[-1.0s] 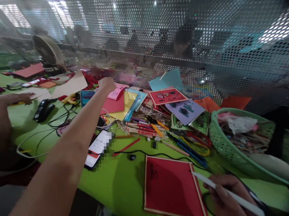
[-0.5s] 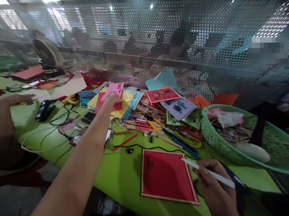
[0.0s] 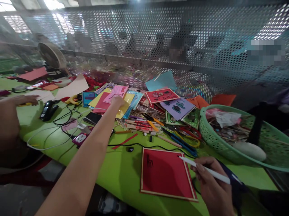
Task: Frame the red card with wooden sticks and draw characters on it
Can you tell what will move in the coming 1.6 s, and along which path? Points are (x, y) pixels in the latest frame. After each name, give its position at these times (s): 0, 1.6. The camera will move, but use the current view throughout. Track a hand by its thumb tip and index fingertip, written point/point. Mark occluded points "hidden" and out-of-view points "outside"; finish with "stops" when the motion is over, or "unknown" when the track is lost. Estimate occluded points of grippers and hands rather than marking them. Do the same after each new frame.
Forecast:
pink decorated card: (117, 94) (136, 87)
left hand: (125, 102)/(122, 100) (130, 90)/(130, 88)

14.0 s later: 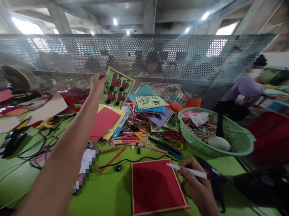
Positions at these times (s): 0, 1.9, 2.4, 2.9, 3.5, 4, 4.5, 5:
white marker pen: (187, 170) (191, 173) (193, 169) (192, 166) (184, 163) (179, 164) (153, 171) (152, 173)
red card framed with sticks: (157, 186) (157, 186) (157, 186) (157, 186) (157, 186) (155, 181) (150, 184) (149, 184)
green card with red figures: (117, 89) (151, 102) (149, 100) (149, 103) (149, 103) (149, 103) (149, 103) hidden
left hand: (106, 77)/(108, 76) (145, 113)/(149, 102) (146, 115)/(148, 107) (135, 195)/(140, 182) outside outside outside outside
right hand: (182, 166)/(182, 171) (184, 168)/(183, 172) (186, 165)/(187, 168) (185, 161)/(187, 163) (179, 158)/(178, 158) (174, 160)/(173, 160) (147, 169)/(151, 170) (145, 172)/(150, 173)

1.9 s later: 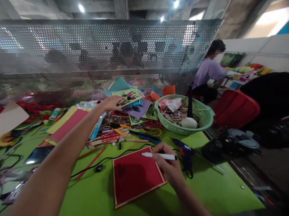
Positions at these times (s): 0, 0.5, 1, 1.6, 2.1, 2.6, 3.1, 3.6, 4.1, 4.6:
white marker pen: (159, 156) (162, 152) (162, 150) (157, 148) (153, 151) (130, 163) (131, 166) stops
red card framed with sticks: (137, 175) (137, 175) (137, 175) (137, 175) (135, 172) (131, 176) stops
left hand: (121, 109)/(125, 97) (121, 111)/(123, 102) (112, 192)/(119, 178) outside/(162, 213) outside/(163, 205) outside/(163, 204) outside/(159, 214) stops
right hand: (153, 153)/(154, 157) (156, 150)/(158, 152) (156, 147)/(159, 148) (153, 145)/(153, 145) (148, 148)/(149, 148) (124, 164)/(129, 163) (124, 167)/(129, 166) stops

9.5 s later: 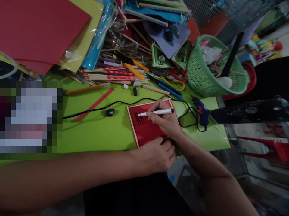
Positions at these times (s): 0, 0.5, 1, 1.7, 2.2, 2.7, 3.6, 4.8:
white marker pen: (156, 113) (156, 113) (156, 113) (169, 107) (193, 104) (190, 105) (171, 111) (169, 111)
left hand: (171, 156)/(173, 151) (170, 157)/(172, 152) (170, 157)/(172, 152) (169, 156)/(173, 151) (172, 156)/(174, 148) (138, 100)/(134, 99) (134, 104)/(131, 102) (134, 104)/(131, 102)
right hand: (146, 112)/(151, 113) (146, 112)/(151, 113) (146, 112)/(151, 114) (163, 106)/(164, 104) (189, 101)/(186, 100) (186, 104)/(185, 102) (165, 109)/(167, 111) (163, 109)/(165, 111)

